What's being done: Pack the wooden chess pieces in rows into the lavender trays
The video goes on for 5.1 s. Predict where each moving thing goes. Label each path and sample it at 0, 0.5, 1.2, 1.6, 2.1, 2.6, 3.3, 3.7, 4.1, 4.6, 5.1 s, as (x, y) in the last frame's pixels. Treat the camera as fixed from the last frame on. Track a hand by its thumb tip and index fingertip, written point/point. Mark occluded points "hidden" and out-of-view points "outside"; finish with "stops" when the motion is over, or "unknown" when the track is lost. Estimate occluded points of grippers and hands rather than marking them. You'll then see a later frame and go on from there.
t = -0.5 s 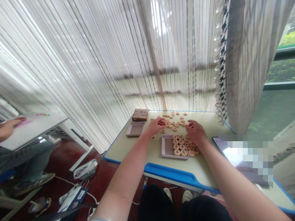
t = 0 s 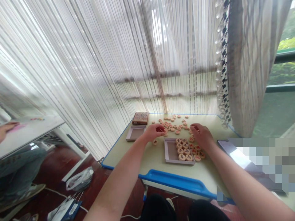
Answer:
round wooden chess piece: (165, 133) (169, 140) stops
round wooden chess piece: hidden hidden hidden hidden hidden hidden hidden hidden (163, 128) (164, 126) (170, 143)
left hand: (167, 135)/(166, 131) (168, 144)/(171, 137) (171, 145)/(171, 143) (170, 144)/(170, 143) (170, 144)/(168, 142) (170, 143)/(169, 142) (165, 126)/(165, 122) (166, 126)/(165, 128) (165, 128)/(161, 128) (167, 127)/(165, 126) (170, 146)/(168, 142)
right hand: (192, 127)/(191, 126) (193, 127)/(191, 129) (188, 128)/(185, 133) (186, 129)/(185, 135) (187, 128)/(184, 134) (186, 129)/(184, 135) (190, 127)/(184, 127) (193, 126)/(186, 128) (191, 126)/(186, 132) stops

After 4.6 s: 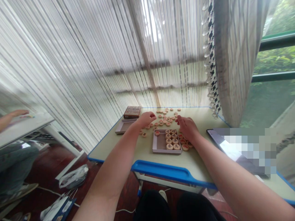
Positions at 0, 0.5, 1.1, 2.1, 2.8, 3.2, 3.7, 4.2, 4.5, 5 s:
round wooden chess piece: (155, 118) (158, 133) (158, 139) stops
round wooden chess piece: hidden hidden hidden hidden hidden hidden (153, 121) (157, 125) (157, 133) (158, 132)
left hand: (157, 119)/(156, 118) (158, 136)/(157, 133) (158, 140)/(159, 138) (158, 140)/(158, 134) (157, 123)/(158, 122) (156, 116)/(157, 116) (156, 121)/(153, 118) (157, 127)/(158, 124) (157, 135)/(159, 132) (157, 135)/(159, 130)

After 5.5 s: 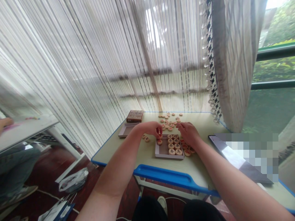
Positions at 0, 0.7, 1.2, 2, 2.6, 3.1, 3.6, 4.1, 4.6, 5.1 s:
round wooden chess piece: hidden hidden hidden (161, 121) (172, 125) (173, 124) (164, 135) (158, 142) stops
left hand: (160, 139)/(161, 135) (158, 130)/(160, 128) (160, 124)/(161, 123) (162, 124)/(161, 121) (173, 125)/(173, 123) (175, 123)/(173, 121) (151, 119)/(147, 114) (156, 126)/(156, 124) (156, 127)/(155, 128) (156, 126)/(155, 126)
right hand: (178, 123)/(177, 128) (178, 124)/(176, 129) (179, 124)/(178, 128) (177, 126)/(175, 123) (173, 127)/(172, 122) (175, 125)/(174, 120) (165, 137)/(163, 135) (160, 143)/(159, 142) (166, 133)/(165, 131) (161, 138)/(160, 138)

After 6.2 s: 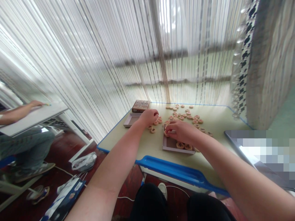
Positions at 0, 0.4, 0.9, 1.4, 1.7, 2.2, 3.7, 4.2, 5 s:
left hand: (157, 115)/(158, 116) (161, 121)/(161, 119) (162, 121)/(161, 120) (161, 120)/(161, 120) (162, 121)/(161, 120) (161, 121)/(162, 121) (162, 122)/(162, 121) (162, 122)/(161, 120) (164, 119)/(162, 116)
right hand: (167, 133)/(166, 134) (168, 134)/(166, 134) (168, 134)/(167, 133) (168, 127)/(166, 127) (168, 128)/(166, 128) (171, 129)/(168, 128) (167, 134)/(165, 132) (167, 130)/(166, 126) (174, 119)/(172, 119)

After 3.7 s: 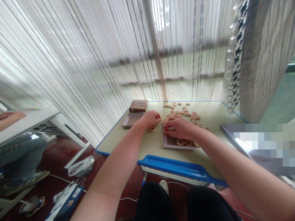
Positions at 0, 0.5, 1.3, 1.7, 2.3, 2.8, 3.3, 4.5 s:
round wooden chess piece: hidden (159, 120) (162, 115) (168, 116) (170, 114) (171, 116) (171, 117) (168, 139)
left hand: (161, 120)/(160, 119) (161, 120)/(160, 118) (163, 117)/(161, 114) (169, 119)/(166, 116) (170, 117)/(170, 113) (170, 118)/(170, 115) (166, 115)/(166, 111) (160, 115)/(158, 116)
right hand: (167, 132)/(165, 130) (167, 128)/(166, 124) (173, 116)/(171, 116) (171, 115)/(171, 115) (173, 113)/(172, 113) (173, 118)/(171, 114) (174, 118)/(172, 115) (171, 140)/(172, 139)

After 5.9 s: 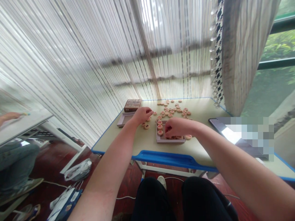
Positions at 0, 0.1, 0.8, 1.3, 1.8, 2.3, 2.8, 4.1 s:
left hand: (154, 112)/(152, 113) (154, 112)/(153, 114) (153, 111)/(152, 114) (154, 113)/(152, 115) (154, 113)/(152, 115) (152, 113)/(151, 115) (154, 116)/(155, 112) (144, 114)/(148, 115)
right hand: (168, 136)/(170, 136) (169, 135)/(170, 135) (175, 132)/(174, 131) (184, 138)/(179, 136) (175, 138)/(172, 137) (176, 136)/(174, 135) (182, 112)/(181, 111) (174, 113)/(173, 113)

